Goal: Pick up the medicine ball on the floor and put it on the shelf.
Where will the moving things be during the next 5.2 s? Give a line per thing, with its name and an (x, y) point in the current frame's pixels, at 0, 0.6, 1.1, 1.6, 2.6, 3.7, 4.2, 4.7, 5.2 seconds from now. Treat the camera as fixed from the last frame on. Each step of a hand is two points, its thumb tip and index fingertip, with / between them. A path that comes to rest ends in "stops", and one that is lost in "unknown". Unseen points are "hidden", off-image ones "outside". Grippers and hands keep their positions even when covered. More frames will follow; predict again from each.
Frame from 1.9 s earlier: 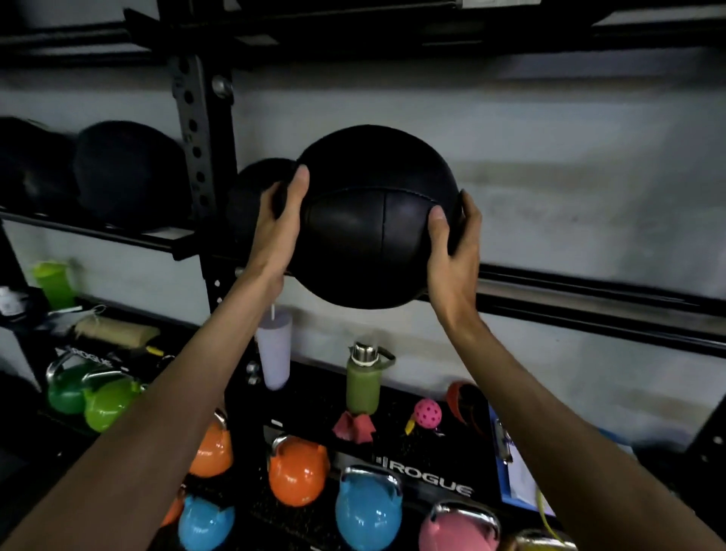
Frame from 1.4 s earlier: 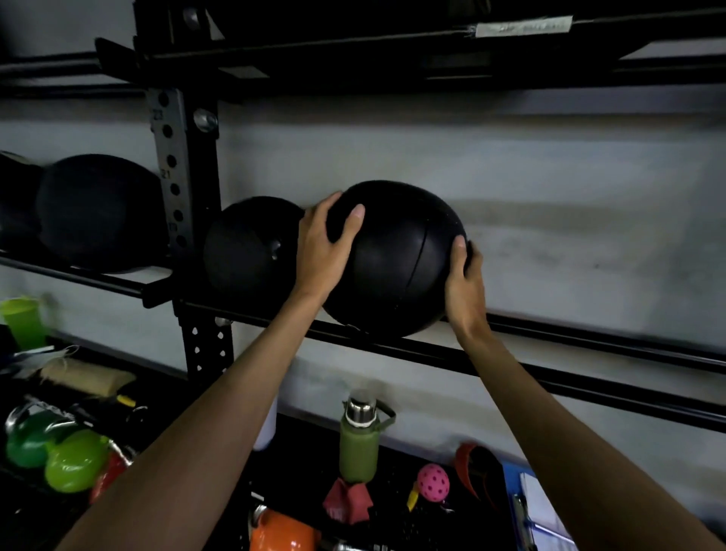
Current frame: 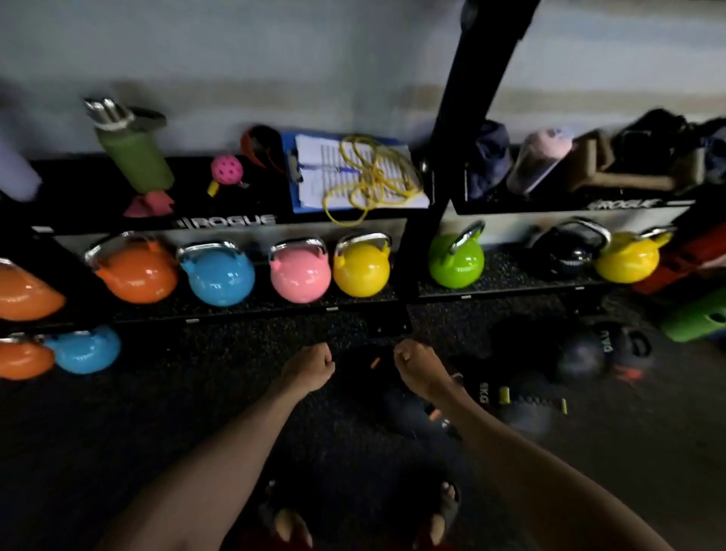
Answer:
black 4KG medicine ball with orange tabs: (404, 394) (404, 394) (413, 388) (415, 389) (380, 369) (350, 42) outside outside outside
left hand: (332, 362)/(328, 363) (407, 402)/(403, 403) (412, 350)/(402, 343) (410, 350)/(404, 351) (320, 335)/(332, 347) outside outside outside outside
right hand: (400, 353)/(397, 361) (451, 414)/(450, 422) (455, 414)/(450, 420) (458, 416)/(456, 417) (464, 340)/(452, 343) outside outside outside outside

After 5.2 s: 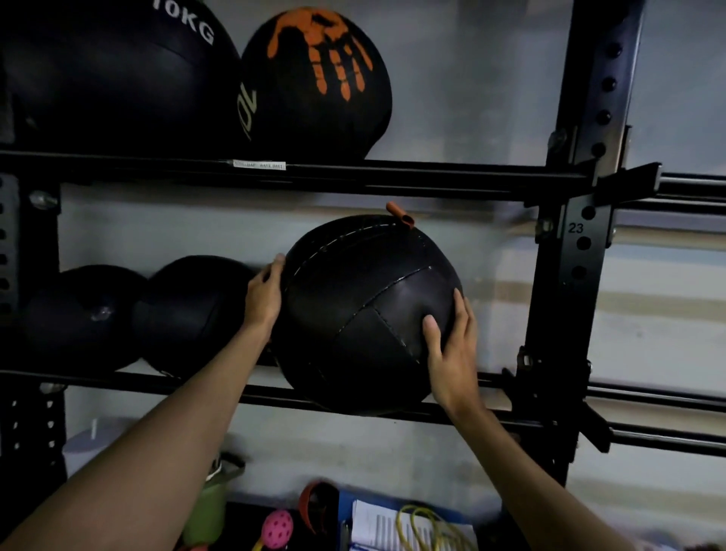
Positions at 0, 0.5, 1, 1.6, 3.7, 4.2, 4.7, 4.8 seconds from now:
left hand: (282, 253)/(292, 263) (340, 398)/(308, 367) outside outside outside unknown
right hand: (429, 315)/(457, 288) (477, 411)/(475, 399) outside outside unknown

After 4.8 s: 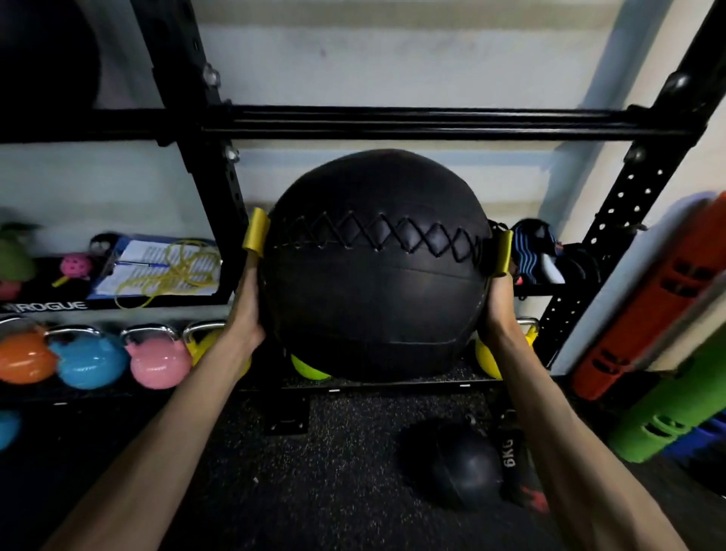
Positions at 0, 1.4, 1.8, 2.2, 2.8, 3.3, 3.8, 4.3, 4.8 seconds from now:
black 6KG medicine ball with yellow tabs: (377, 265) outside (297, 1) (296, 1) outside stops
left hand: (262, 254)/(292, 255) outside outside outside (403, 232)/(405, 224) (473, 391)/(468, 390) (469, 431)/(466, 433) (450, 450)/(424, 452) (433, 446)/(436, 456)
right hand: (484, 243)/(460, 247) outside outside outside (441, 245)/(439, 243) (532, 390)/(532, 394) (526, 440)/(523, 441) (483, 429)/(490, 425) (471, 419)/(470, 425)

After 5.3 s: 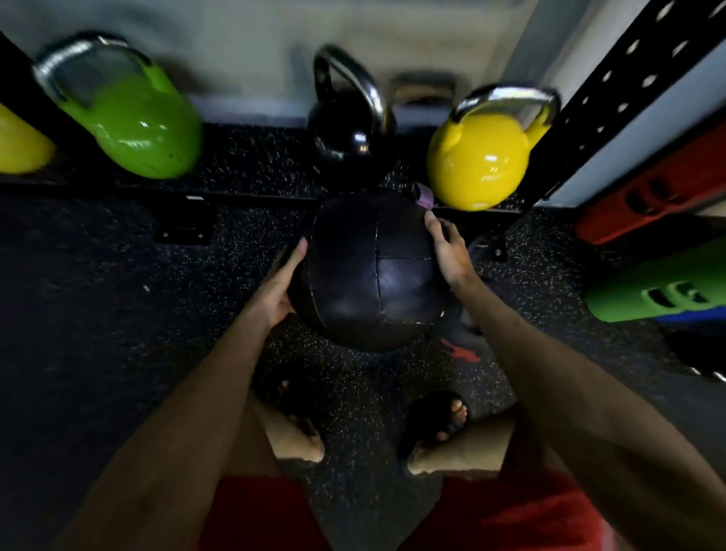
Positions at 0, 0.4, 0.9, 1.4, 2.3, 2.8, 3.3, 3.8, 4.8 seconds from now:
black medicine ball with purple tab: (371, 270) (324, 194) outside hidden hidden hidden hidden hidden hidden
left hand: (308, 237)/(315, 244) (115, 10)/(183, 80) unknown
right hand: (429, 209)/(428, 217) (466, 3)/(445, 96) unknown

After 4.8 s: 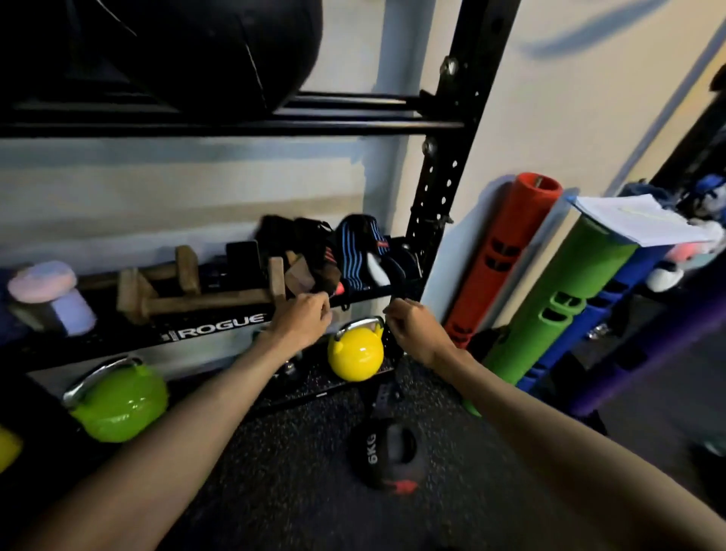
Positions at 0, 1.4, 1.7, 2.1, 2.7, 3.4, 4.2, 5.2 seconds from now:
two-handled 6KG medicine ball with red handprint: (389, 454) (394, 450) (394, 449) (416, 452) (426, 462) (421, 444) (433, 287) (443, 49)
left hand: (331, 318)/(328, 320) (369, 436)/(360, 444) (367, 432)/(372, 442) (391, 439)/(392, 449) (401, 450)/(400, 452) (381, 441)/(385, 440) (387, 277)/(387, 278) (353, 45)/(364, 44)
right hand: (390, 322)/(387, 326) (411, 440)/(425, 431) (414, 434)/(422, 428) (439, 443)/(442, 447) (453, 462)/(452, 469) (455, 432)/(462, 443) (476, 264)/(484, 274) (498, 39)/(503, 52)

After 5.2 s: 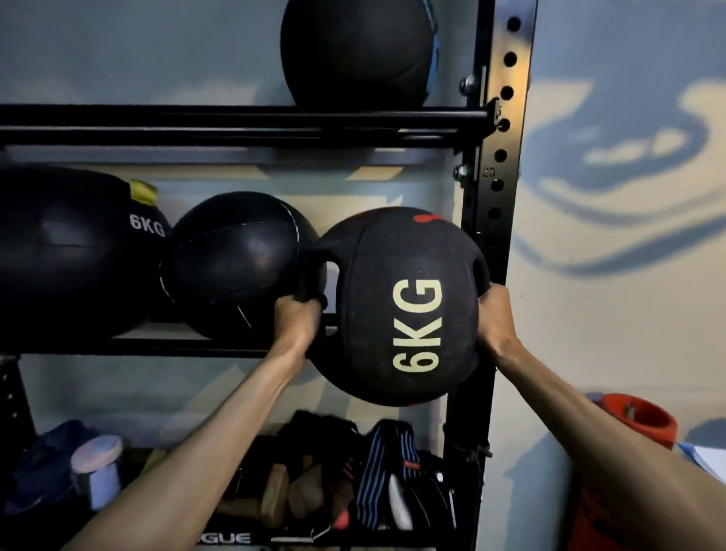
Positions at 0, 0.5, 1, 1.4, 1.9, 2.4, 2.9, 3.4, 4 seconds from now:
black medicine ball with purple tab: (240, 267) (240, 267) (240, 267) (236, 272) (241, 265) (232, 236) (232, 265) stops
two-handled 6KG medicine ball with red handprint: (397, 306) (397, 281) (390, 278) (394, 277) (383, 274) (377, 274) (375, 275) (370, 272) (377, 275)
left hand: (315, 306)/(324, 304) (340, 271)/(338, 276) (334, 270)/(334, 275) (315, 268)/(314, 254) (293, 297)/(297, 245) (271, 213)/(253, 175) (289, 278)/(281, 243) (349, 276)/(327, 233) (360, 245)/(346, 223)
right hand: (461, 293)/(462, 305) (452, 277)/(451, 291) (387, 214)/(404, 198) (396, 212)/(408, 198) (380, 203)/(395, 200) (370, 201)/(387, 195) (370, 206)/(391, 196) (383, 239)/(402, 214) (410, 235)/(421, 220)

